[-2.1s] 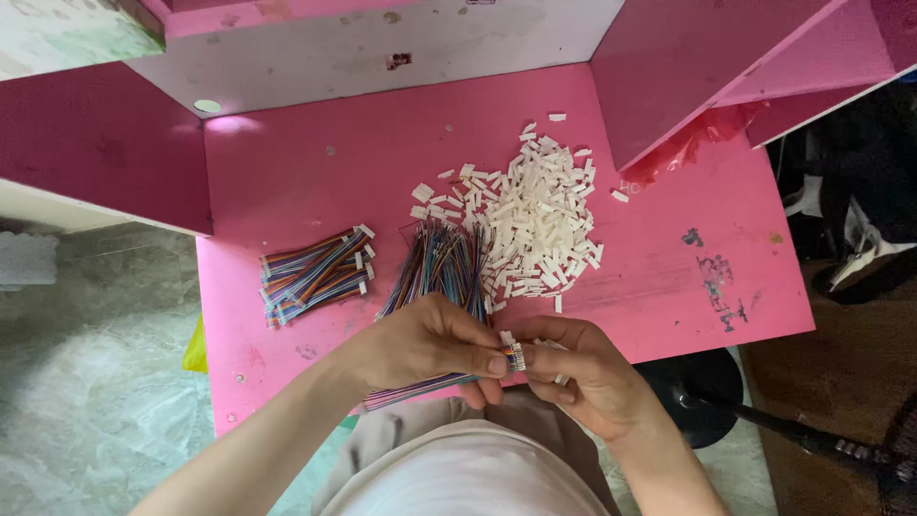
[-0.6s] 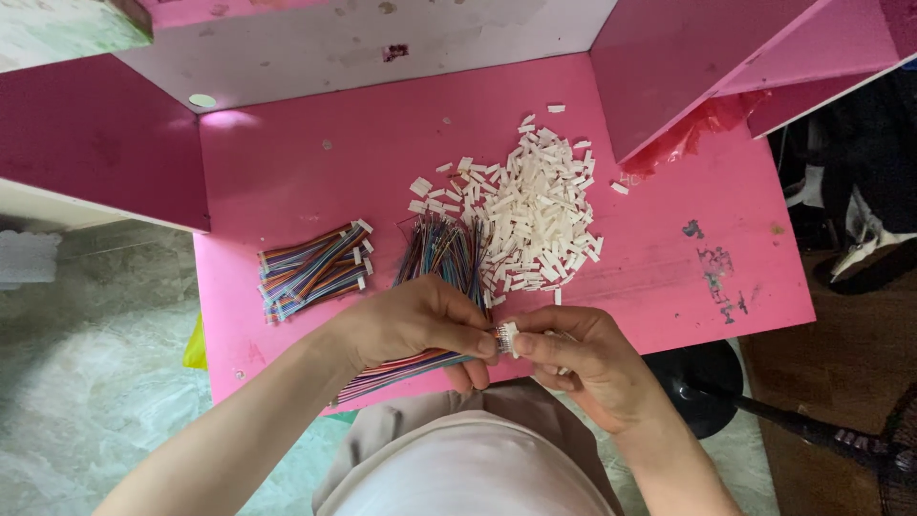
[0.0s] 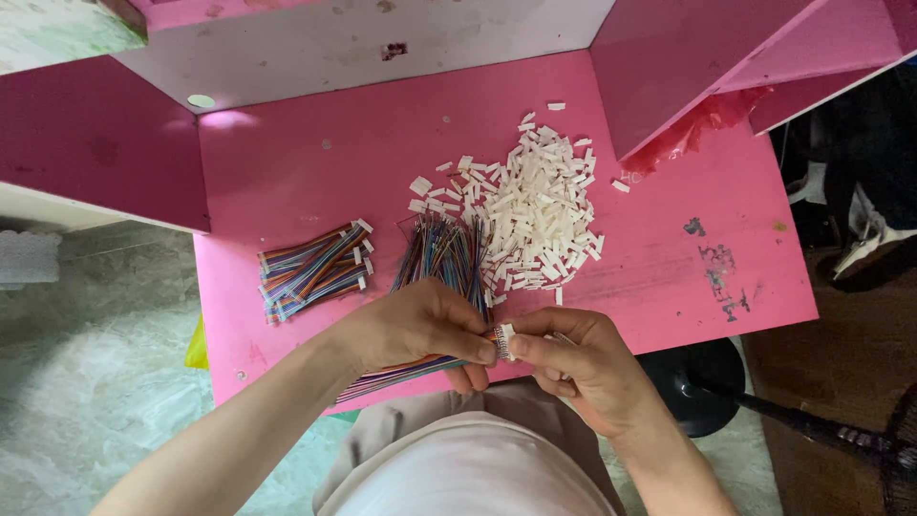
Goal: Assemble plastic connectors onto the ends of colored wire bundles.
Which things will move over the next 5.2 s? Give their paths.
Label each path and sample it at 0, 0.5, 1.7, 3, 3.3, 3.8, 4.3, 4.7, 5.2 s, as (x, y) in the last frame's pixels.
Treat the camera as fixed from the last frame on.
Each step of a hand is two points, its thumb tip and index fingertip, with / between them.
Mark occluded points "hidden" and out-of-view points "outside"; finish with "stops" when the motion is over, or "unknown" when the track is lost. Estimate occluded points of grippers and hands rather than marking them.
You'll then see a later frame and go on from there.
rainbow ribbon wire bundle: (420, 365) (420, 372) (432, 353) (425, 348) (412, 341) (311, 262) hidden hidden hidden
rainbow ribbon wire bundle: hidden hidden hidden hidden hidden hidden hidden (467, 293) (517, 251)
white plastic connector: (507, 341) (500, 337) (509, 333) (505, 323) (495, 325) (363, 229) hidden hidden hidden
handful of white plastic connectors: (554, 355) (550, 345) (559, 335) (553, 328) (539, 333) (560, 325) (515, 359) (532, 362) hidden
left hand: (487, 359)/(486, 368) (486, 362)/(486, 372) (481, 332)/(482, 347) (472, 329)/(472, 348) (478, 328)/(474, 345) (361, 256)/(356, 230) (390, 312)/(392, 318) (448, 311)/(474, 311) (513, 307)/(519, 307)
right hand: (520, 348)/(513, 340) (509, 352)/(503, 349) (513, 346)/(513, 335) (505, 332)/(503, 321) (494, 332)/(496, 323) (547, 281)/(530, 287) (487, 318)/(477, 320) (511, 330)/(500, 352) (522, 322)/(508, 327)

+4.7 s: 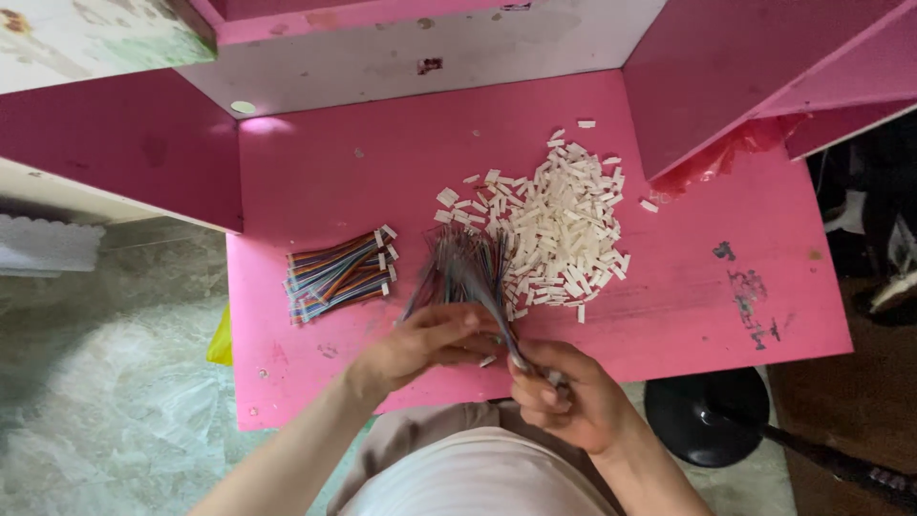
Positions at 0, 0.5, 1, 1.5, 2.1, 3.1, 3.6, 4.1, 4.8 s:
rainbow ribbon wire bundle: (491, 308) (543, 268) (508, 279) (509, 345) (507, 351) (463, 347) (457, 366) (454, 369) (447, 370)
white plastic connector: hidden hidden hidden hidden hidden (546, 328) (548, 329) (532, 338) (536, 346)
handful of white plastic connectors: (555, 380) hidden hidden hidden hidden (559, 333) (566, 335) (555, 371) (563, 369)
left hand: (471, 324)/(495, 325) (538, 324)/(544, 325) (502, 246)/(520, 251) (547, 309)/(548, 315) (549, 312)/(549, 320) (503, 306)/(513, 311) (506, 342)/(513, 344) (516, 352)/(523, 353) (512, 366)/(522, 368)
right hand: (533, 347)/(523, 368) (544, 339)/(530, 343) (528, 358)/(505, 366) (562, 264)/(573, 313) (540, 273)/(549, 311) (550, 313)/(541, 293) (556, 314)/(541, 296) (542, 348)/(528, 334) (555, 348)/(535, 328)

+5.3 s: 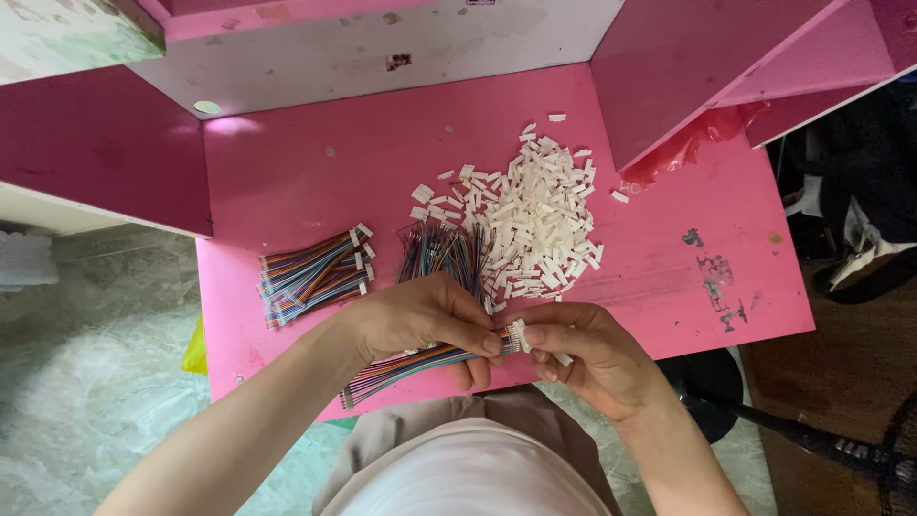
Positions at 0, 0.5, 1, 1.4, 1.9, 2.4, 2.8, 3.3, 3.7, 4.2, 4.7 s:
rainbow ribbon wire bundle: (424, 361) (424, 358) (423, 360) (423, 362) (425, 365) (423, 371) (426, 373) (429, 350) (432, 336) (433, 336) (438, 327)
white plastic connector: (520, 335) (520, 334) (516, 330) (516, 342) (516, 338) (511, 340) (510, 335) (509, 332) (511, 321) (511, 327) (510, 316)
handful of white plastic connectors: (563, 357) (563, 357) (575, 327) (571, 332) (571, 331) (551, 333) (555, 333) (553, 332) (547, 324) stops
left hand: (493, 352)/(503, 355) (492, 350)/(503, 352) (496, 351)/(501, 355) (488, 354)/(504, 355) (497, 353)/(505, 352) (491, 357)/(502, 358) (493, 347)/(503, 359) (492, 335)/(500, 343) (497, 325)/(502, 340) (487, 328)/(479, 339) (486, 331)/(475, 348)
right hand: (538, 336)/(521, 319) (536, 335)/(518, 318) (527, 334)/(515, 315) (528, 346)/(515, 331) (526, 341)/(517, 328) (519, 347)/(513, 336) (514, 338)/(513, 332) (513, 337)/(511, 327) (513, 331)/(513, 318) (516, 331)/(512, 318) (511, 322)/(510, 311)

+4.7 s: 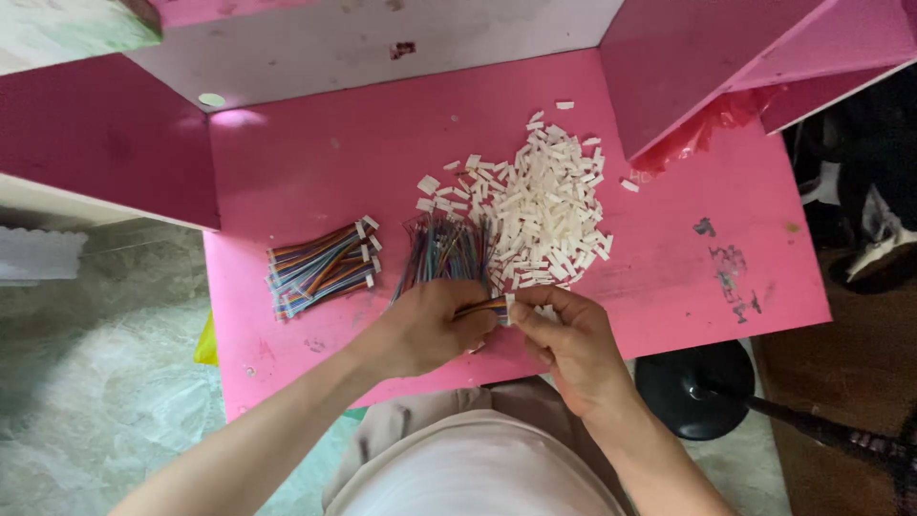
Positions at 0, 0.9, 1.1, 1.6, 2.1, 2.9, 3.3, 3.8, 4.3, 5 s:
rainbow ribbon wire bundle: hidden hidden hidden (468, 275) (515, 247) (483, 333) (482, 343) (484, 342) (461, 335) (439, 357)
handful of white plastic connectors: (546, 312) (530, 336) (521, 342) (518, 331) hidden hidden hidden hidden hidden (554, 363)
left hand: (485, 323)/(474, 341) (407, 319)/(384, 320) (409, 334)/(395, 314) (457, 303)/(442, 321) (525, 315)/(541, 311) (519, 281)/(530, 292) (535, 306)/(518, 328) (536, 295)/(511, 327) (512, 292)/(514, 298) (500, 342)/(511, 347)
right hand: (512, 314)/(511, 303) (508, 297)/(498, 300) (493, 304)/(483, 307) (495, 306)/(497, 320) (531, 327)/(528, 342) (547, 304)/(533, 316) (540, 267)/(531, 286) (550, 259)/(531, 290) (557, 243)/(534, 303) (536, 341)/(511, 321)

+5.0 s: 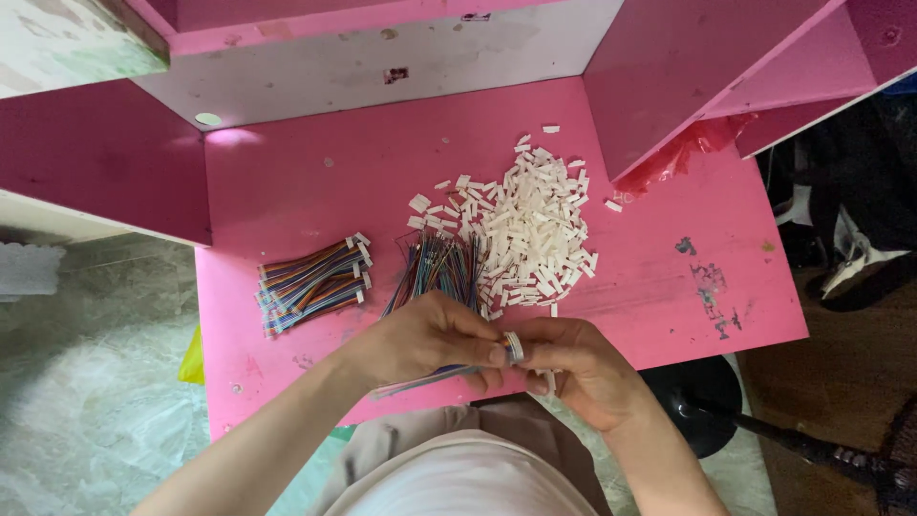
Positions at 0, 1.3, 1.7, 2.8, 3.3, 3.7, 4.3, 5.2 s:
rainbow ribbon wire bundle: (437, 374) (430, 362) (432, 358) (439, 346) (438, 331) (438, 332) (432, 329) (425, 332)
white plastic connector: (516, 345) (515, 341) (509, 334) (514, 328) (509, 321) (509, 328) (507, 318) (504, 325)
handful of white plastic connectors: (549, 380) (562, 342) (555, 342) (558, 333) (552, 328) stops
left hand: (497, 361)/(507, 365) (492, 355)/(499, 364) (492, 353)/(486, 368) (490, 334)/(491, 351) (489, 338)/(476, 352) (483, 345)/(475, 355) (495, 336)/(486, 350) (485, 331)/(488, 336)
right hand: (532, 359)/(507, 339) (530, 351)/(515, 332) (517, 349)/(511, 330) (512, 335)/(508, 320) (511, 329)/(507, 314) (513, 335)/(507, 319) stops

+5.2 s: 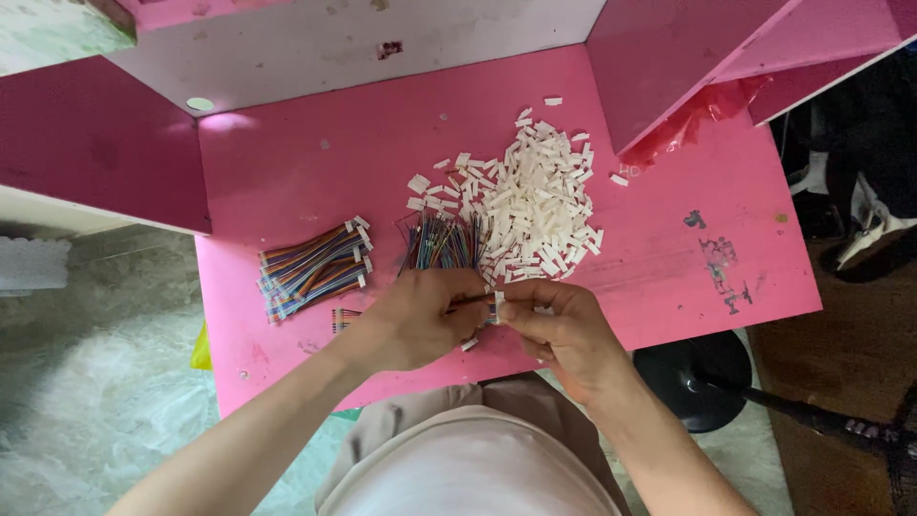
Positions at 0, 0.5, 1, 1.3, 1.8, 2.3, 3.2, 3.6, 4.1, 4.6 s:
rainbow ribbon wire bundle: (418, 314) (416, 317) (297, 250) hidden hidden hidden hidden hidden hidden hidden
rainbow ribbon wire bundle: hidden hidden hidden hidden hidden (461, 249) (495, 246) (485, 266) (474, 298) (475, 355)
white plastic connector: (499, 305) (494, 301) (347, 220) hidden hidden hidden hidden hidden hidden hidden
handful of white plastic connectors: (543, 311) (561, 302) (574, 295) (546, 297) (532, 305) (504, 301) hidden hidden hidden hidden
left hand: (478, 311)/(482, 316) (484, 319)/(461, 328) (349, 239)/(339, 218) (364, 300)/(351, 299) (381, 292)/(368, 283) (444, 291)/(438, 274) (511, 310)/(530, 292) (489, 273)/(506, 276) (459, 236)/(480, 234) (530, 308)/(526, 327)
right hand: (501, 315)/(497, 298) (497, 310)/(493, 295) (571, 253)/(555, 256) (541, 253)/(527, 259) (507, 269)/(493, 280) (469, 279)/(492, 298) (509, 325)/(498, 329) (502, 343)/(492, 351) (497, 376)/(486, 383) (524, 275)/(506, 272)

